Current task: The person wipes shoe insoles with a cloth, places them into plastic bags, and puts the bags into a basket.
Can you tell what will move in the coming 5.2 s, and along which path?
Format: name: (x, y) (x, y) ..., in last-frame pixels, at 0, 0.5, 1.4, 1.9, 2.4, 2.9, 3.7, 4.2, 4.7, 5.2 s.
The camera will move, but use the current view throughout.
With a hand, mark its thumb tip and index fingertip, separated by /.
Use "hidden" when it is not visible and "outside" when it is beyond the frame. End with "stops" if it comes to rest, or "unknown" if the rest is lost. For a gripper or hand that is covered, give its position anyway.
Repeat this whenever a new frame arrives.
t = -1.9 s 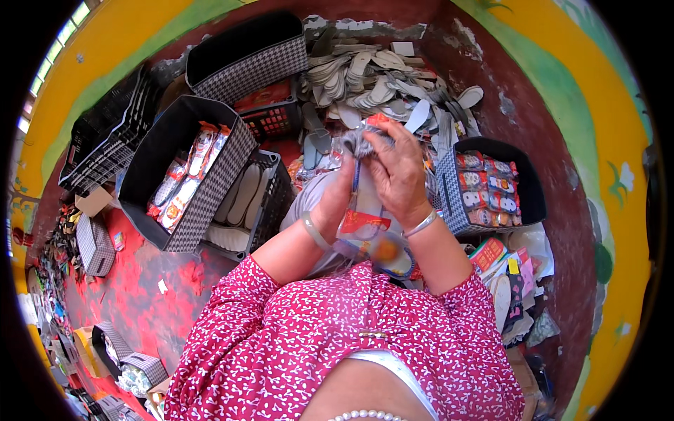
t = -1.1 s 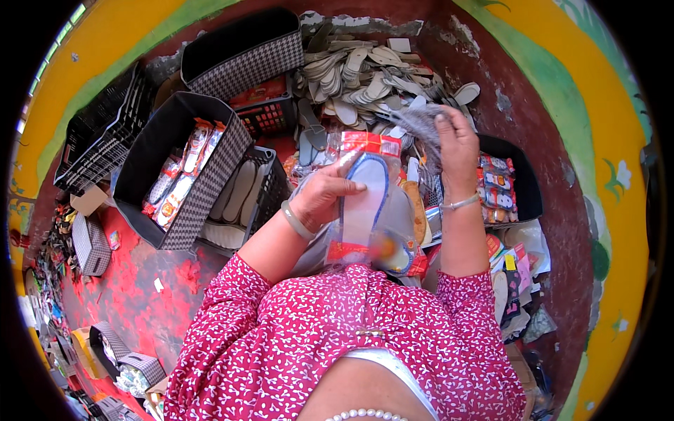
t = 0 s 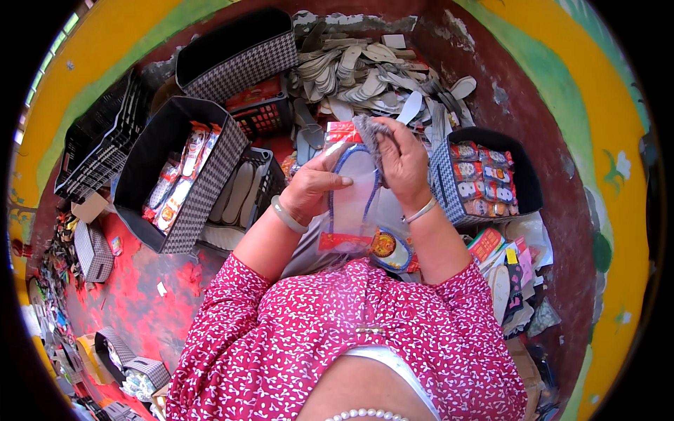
grey cloth: (369, 134) (328, 140) (313, 197) (390, 148) (361, 141) (374, 163) (391, 194) (372, 137) (432, 136) (414, 148)
bagged pinkish-white insoles with blue trim: (352, 189) (345, 183) (318, 146) (355, 183) (359, 195) (334, 150) (326, 149) (355, 201) (354, 182) (365, 192)
left hand: (349, 179)/(366, 141) (318, 129)/(346, 122) (275, 118)/(311, 103) (325, 136)/(360, 135) (340, 147)/(370, 140) (311, 125)/(326, 112) (321, 136)/(332, 111) (367, 201)/(385, 158) (345, 199)/(366, 132) (352, 200)/(386, 143)
right hand: (379, 136)/(377, 121) (341, 154)/(332, 133) (342, 215)/(321, 202) (407, 146)/(399, 127) (385, 152)/(370, 127) (353, 200)/(365, 182) (396, 156)/(382, 153) (377, 155)/(377, 128) (447, 127)/(443, 114) (419, 134)/(411, 120)

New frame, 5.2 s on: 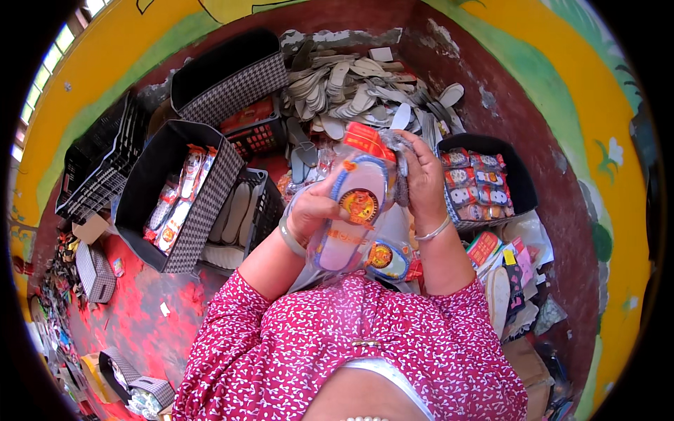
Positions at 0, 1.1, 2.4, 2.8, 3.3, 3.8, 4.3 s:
grey cloth: (400, 160) (390, 153) (360, 148) (380, 140) (346, 205) (358, 196) (316, 166)
bagged pinkish-white insoles with blue trim: (354, 205) (358, 207) (356, 200) (353, 192) (318, 163) (318, 162) (321, 153)
left hand: (341, 214)/(372, 157) (341, 225)/(365, 163) (349, 167)/(366, 152) (341, 169)/(354, 144) (297, 136)/(320, 123) (298, 140)/(324, 120) (298, 137)/(332, 131)
right hand: (404, 146)/(396, 133) (394, 147)/(391, 129) (370, 152)/(364, 130) (392, 133)/(391, 112) (355, 211)/(347, 185) (367, 194)/(365, 166) (332, 188)/(316, 169)

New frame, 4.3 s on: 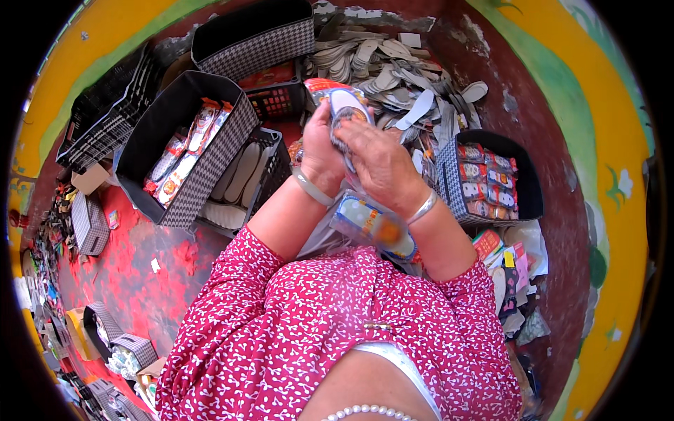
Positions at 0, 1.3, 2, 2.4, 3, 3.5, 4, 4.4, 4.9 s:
grey cloth: (341, 128) (368, 156) (420, 183) (422, 173) (377, 197) (369, 146) (417, 116) (410, 126) (422, 127)
bagged pinkish-white insoles with blue trim: (345, 118) (351, 132) (366, 153) (394, 129) (354, 99) (357, 140) (379, 180) (372, 170) (380, 174)
left hand: (324, 99)/(360, 98) (338, 106)/(365, 94) (360, 129)/(383, 115) (313, 110)/(364, 108) (324, 93)/(344, 80) (350, 110)/(371, 95) (374, 148)/(397, 130) (367, 136)/(386, 116) (380, 142)/(394, 126)
right hand: (354, 153)/(341, 131) (375, 169)/(370, 143) (414, 141)/(399, 143) (430, 131)/(415, 128) (392, 152)/(374, 158) (383, 167)/(375, 148) (427, 115)/(427, 100) (440, 117)/(428, 88) (417, 127)/(429, 106)

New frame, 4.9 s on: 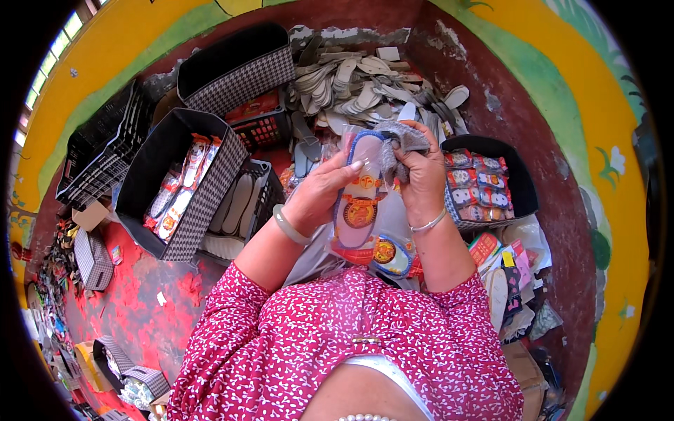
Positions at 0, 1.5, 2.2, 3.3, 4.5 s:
grey cloth: (398, 145) (334, 179) (410, 179) (386, 185) (375, 218)
bagged pinkish-white insoles with blue trim: (362, 196) (334, 148) (310, 153) (340, 175) (339, 175)
left hand: (358, 166)/(372, 148) (307, 126)/(336, 116) (283, 125)/(301, 104) (336, 150)/(340, 125) (338, 145)/(343, 118)
right hand: (393, 146)/(403, 123) (348, 193)/(323, 167) (430, 156)/(408, 148) (400, 154)/(383, 153) (371, 196)/(361, 190)

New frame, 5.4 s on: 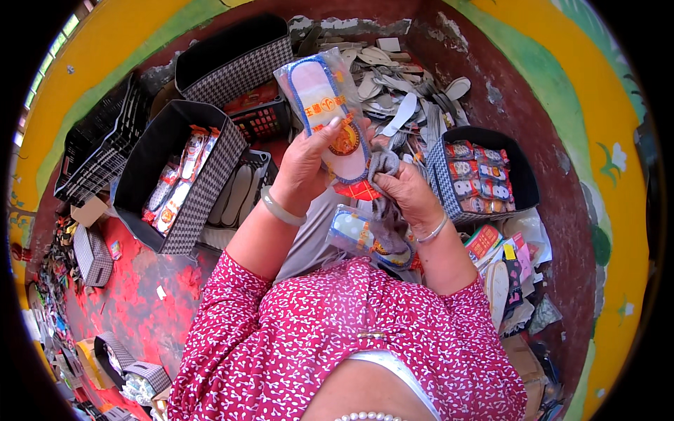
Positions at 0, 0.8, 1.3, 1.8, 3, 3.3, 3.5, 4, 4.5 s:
grey cloth: (385, 192) (389, 163) (382, 158) (369, 175) (401, 163) (416, 169) (442, 159) (418, 145) (415, 155)
bagged pinkish-white insoles with blue trim: (332, 124) (287, 96) (299, 107) (309, 107) (337, 197) (340, 203) (323, 185) (351, 167) (367, 178)
left hand: (334, 119)/(352, 111) (269, 90)/(290, 72) (290, 105)/(303, 84) (311, 115)/(324, 87) (369, 188)/(364, 181) (362, 194)/(356, 191) (331, 165)/(339, 171) (348, 135)/(362, 134) (378, 162)/(386, 155)
right hand: (375, 173)/(364, 165) (416, 128)/(395, 123) (415, 143)/(394, 119) (376, 150)/(375, 128) (395, 170)/(390, 157) (415, 180)/(409, 168) (452, 152)/(443, 147) (440, 110)/(414, 105) (411, 126)/(407, 124)

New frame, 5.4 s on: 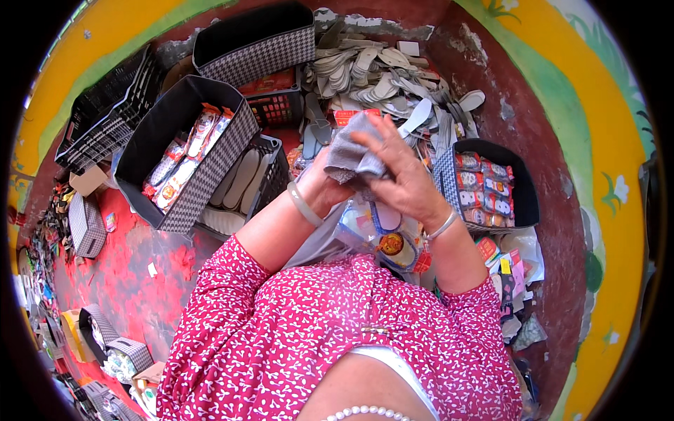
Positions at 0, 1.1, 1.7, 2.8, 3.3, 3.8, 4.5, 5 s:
grey cloth: (354, 153) (434, 220) (501, 237) (475, 234) (499, 216) (473, 221) (371, 137) (386, 124)
bagged pinkish-white insoles with blue trim: (374, 189) (421, 152) (519, 223) (507, 226) hidden hidden hidden hidden
bagged pale insoles with blue trim: (386, 242) (386, 242) (386, 242) (386, 242) (386, 242) (386, 237) (361, 191) (371, 188)
left hand: (358, 131)/(381, 130) (392, 111)/(407, 121) (353, 180)/(361, 176) (358, 186)/(364, 182) (346, 181)/(355, 174) (362, 233)/(368, 217) (350, 200)/(367, 157) (353, 208)/(374, 153)
right hand: (371, 171)/(361, 135) (436, 177)/(429, 179) (511, 211)/(508, 214) (480, 223)/(484, 224) (498, 185)/(495, 191) (491, 189)/(475, 191) (383, 158)/(381, 132) (396, 151)/(385, 128)

